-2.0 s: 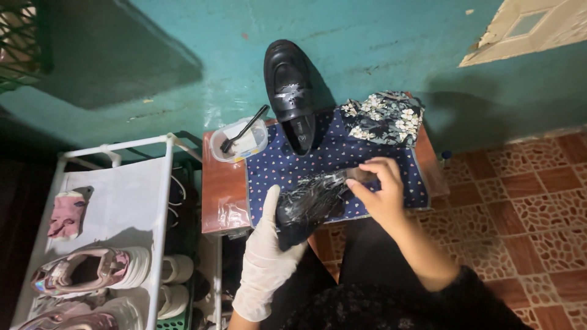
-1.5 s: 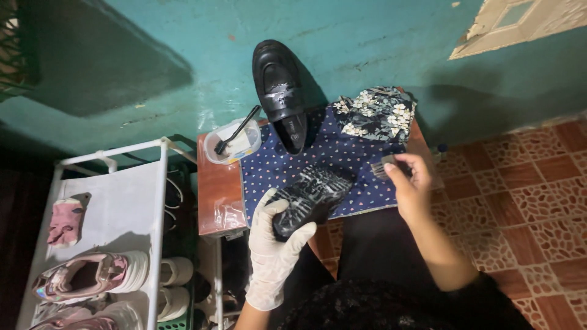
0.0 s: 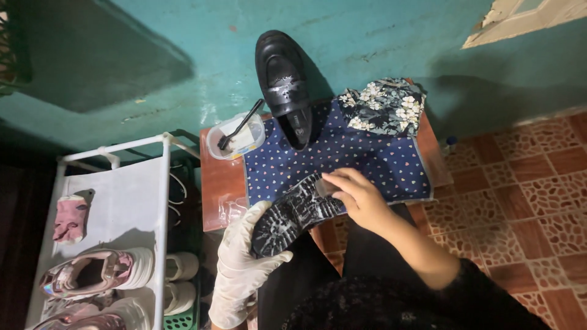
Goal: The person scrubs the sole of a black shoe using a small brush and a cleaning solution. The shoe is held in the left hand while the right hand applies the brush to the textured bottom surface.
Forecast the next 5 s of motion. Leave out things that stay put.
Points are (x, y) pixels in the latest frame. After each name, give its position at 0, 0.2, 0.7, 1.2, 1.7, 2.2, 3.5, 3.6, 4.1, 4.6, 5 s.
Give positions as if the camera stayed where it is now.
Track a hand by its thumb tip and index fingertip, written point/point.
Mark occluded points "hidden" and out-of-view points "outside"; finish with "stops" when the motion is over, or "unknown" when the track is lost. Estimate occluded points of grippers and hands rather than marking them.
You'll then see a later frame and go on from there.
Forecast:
black loafer with soapy sole: (293, 215) (297, 213) (290, 210) (296, 212) (299, 217) (293, 216) (298, 211) (298, 216) (309, 226) (310, 221) (308, 221)
small wooden scrub brush: (327, 186) (329, 174) (343, 196) (327, 171) (336, 170) (341, 179) (347, 169) (337, 171) (356, 164) (358, 177) (345, 170)
left hand: (289, 256)/(263, 205) (291, 256)/(265, 204) (288, 241)/(255, 200) (292, 254)/(266, 206) (291, 265)/(272, 215) (286, 262)/(258, 215) (291, 261)/(264, 214) (292, 262)/(265, 216) (296, 266)/(290, 239) (296, 254)/(307, 241) (291, 255)/(286, 233)
right hand: (336, 194)/(324, 175) (340, 184)/(326, 160) (357, 203)/(341, 187) (338, 178)/(326, 159) (341, 170)/(343, 145) (347, 183)/(339, 159) (350, 167)/(344, 148) (340, 174)/(331, 153) (367, 171)/(360, 155) (369, 177)/(360, 168) (357, 170)/(346, 161)

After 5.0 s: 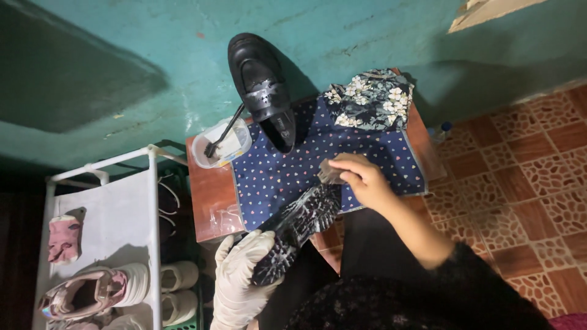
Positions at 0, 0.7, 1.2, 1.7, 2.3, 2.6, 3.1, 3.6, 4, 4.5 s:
black loafer with soapy sole: (295, 229) (296, 222) (280, 218) (295, 221) (294, 224) (289, 255) (297, 245) (287, 227) (282, 231) (288, 229)
small wooden scrub brush: (332, 172) (392, 148) (388, 161) (378, 156) (391, 153) (395, 157) (385, 178) (362, 180) (367, 164) (344, 169)
left hand: (281, 265)/(272, 245) (249, 258)/(242, 219) (238, 245)/(257, 231) (250, 243)/(264, 231) (256, 268)/(240, 232) (228, 308)/(214, 247) (230, 274)/(223, 233) (236, 240)/(238, 233) (246, 263)/(223, 246) (275, 274)/(251, 255)
right hand: (343, 171)/(331, 163) (401, 155)/(405, 128) (400, 175)/(402, 138) (388, 167)/(392, 135) (401, 157)/(406, 128) (407, 162)/(413, 129) (400, 183)/(400, 145) (375, 191)/(373, 163) (379, 170)/(378, 146) (352, 173)/(347, 145)

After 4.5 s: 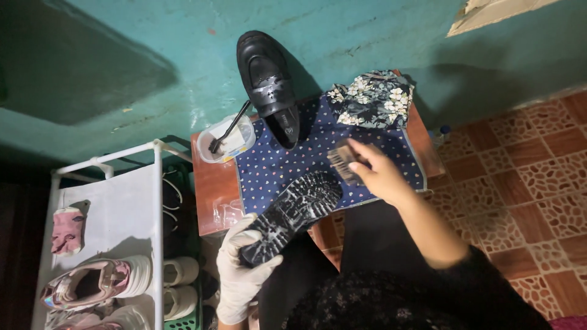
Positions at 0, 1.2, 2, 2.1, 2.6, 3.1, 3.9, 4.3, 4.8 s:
small wooden scrub brush: (346, 161) (325, 160) (332, 167) (326, 162) (333, 163) (327, 167) (333, 174) (327, 169) (312, 187)
left hand: (279, 258)/(256, 239) (281, 251)/(254, 229) (281, 255)/(253, 222) (282, 253)/(250, 213) (281, 257)/(242, 206) (283, 258)/(241, 204) (287, 261)/(244, 206) (293, 260)/(247, 202) (300, 258)/(247, 202)
right hand: (354, 165)/(348, 139) (329, 167)/(323, 151) (335, 170)/(329, 154) (333, 172)/(327, 154) (336, 169)/(332, 153) (332, 176)/(326, 159) (333, 174)/(333, 159) (329, 178)/(328, 162) (315, 206)/(312, 186)

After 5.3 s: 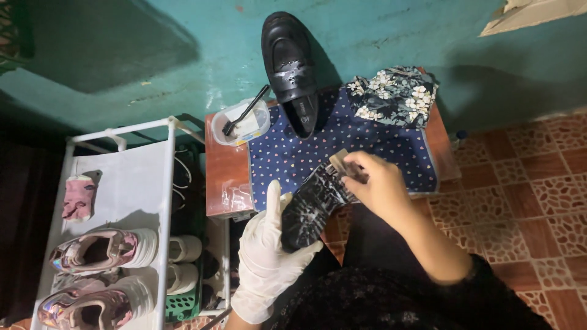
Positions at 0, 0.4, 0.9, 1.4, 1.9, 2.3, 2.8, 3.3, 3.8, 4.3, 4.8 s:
black loafer with soapy sole: (312, 207) (308, 209) (310, 208) (307, 218) (316, 212) (317, 213) (318, 212) (310, 208) (308, 207) (307, 209) (298, 201)
small wooden scrub brush: (345, 167) (328, 172) (330, 168) (323, 185) (349, 186) (336, 190) (341, 182) (337, 179) (335, 183) stops
left hand: (314, 245)/(269, 183) (319, 241)/(270, 180) (317, 247)/(270, 180) (319, 246)/(275, 181) (324, 250)/(286, 183) (326, 247)/(289, 179) (324, 243)/(291, 181) (319, 245)/(265, 177) (315, 244)/(264, 173) (317, 246)/(265, 173) (315, 238)/(254, 167)
right hand: (345, 181)/(345, 163) (329, 189)/(329, 179) (330, 186)/(332, 171) (327, 203)/(324, 188) (346, 192)/(349, 182) (334, 204)/(341, 194) (338, 196)/(339, 184) (337, 188)/(339, 173) (333, 191)/(335, 176) (331, 193)/(337, 176) (333, 192)/(337, 163)

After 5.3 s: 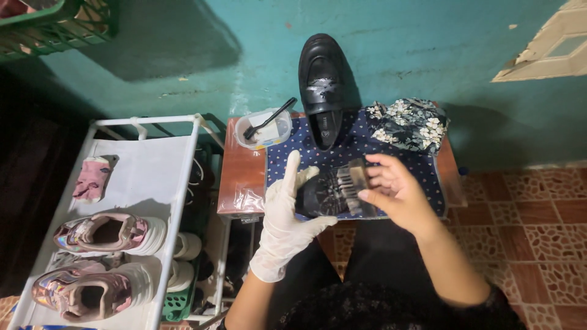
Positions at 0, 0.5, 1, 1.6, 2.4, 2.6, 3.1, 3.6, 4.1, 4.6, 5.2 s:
black loafer with soapy sole: (325, 194) (330, 190) (328, 190) (329, 191) (343, 195) (344, 195) (344, 191) (346, 193) (340, 194) (342, 191) (343, 189)
small wooden scrub brush: (356, 187) (356, 179) (355, 189) (358, 205) (384, 172) (377, 182) (376, 174) (371, 185) (377, 175) (367, 176) (372, 176)
left hand: (340, 228)/(291, 154) (340, 219)/(292, 150) (336, 219)/(287, 149) (335, 221)/(286, 150) (343, 235)/(310, 154) (350, 230)/(315, 154) (349, 226)/(313, 155) (351, 228)/(317, 159) (343, 232)/(317, 166) (349, 224)/(327, 167) (349, 223)/(324, 164)
right hand: (360, 196)/(369, 155) (357, 194)/(359, 164) (360, 200)/(356, 177) (362, 210)/(357, 196) (385, 183)/(403, 149) (378, 184)/(396, 152) (375, 178)/(385, 152) (372, 187)/(377, 162) (379, 181)/(387, 151) (373, 186)/(378, 160) (375, 184)/(379, 162)

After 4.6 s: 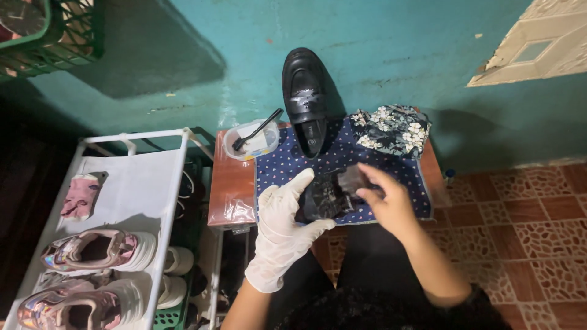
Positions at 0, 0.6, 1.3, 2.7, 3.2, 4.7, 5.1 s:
black loafer with soapy sole: (326, 196) (327, 195) (330, 194) (324, 193) (331, 178) (325, 181) (324, 182)
small wooden scrub brush: (352, 181) (358, 181) (354, 182) (346, 187) (353, 181) (342, 195) (342, 187)
left hand: (335, 229)/(310, 174) (335, 227)/(306, 171) (344, 227)/(307, 169) (321, 224)/(326, 165) (330, 203)/(337, 150) (337, 209)/(326, 154) (336, 211)/(324, 156)
right hand: (359, 190)/(361, 165) (362, 189)/(363, 167) (358, 187)/(360, 170) (351, 198)/(352, 174) (351, 194)/(361, 172) (348, 204)/(351, 184) (349, 201)/(354, 180)

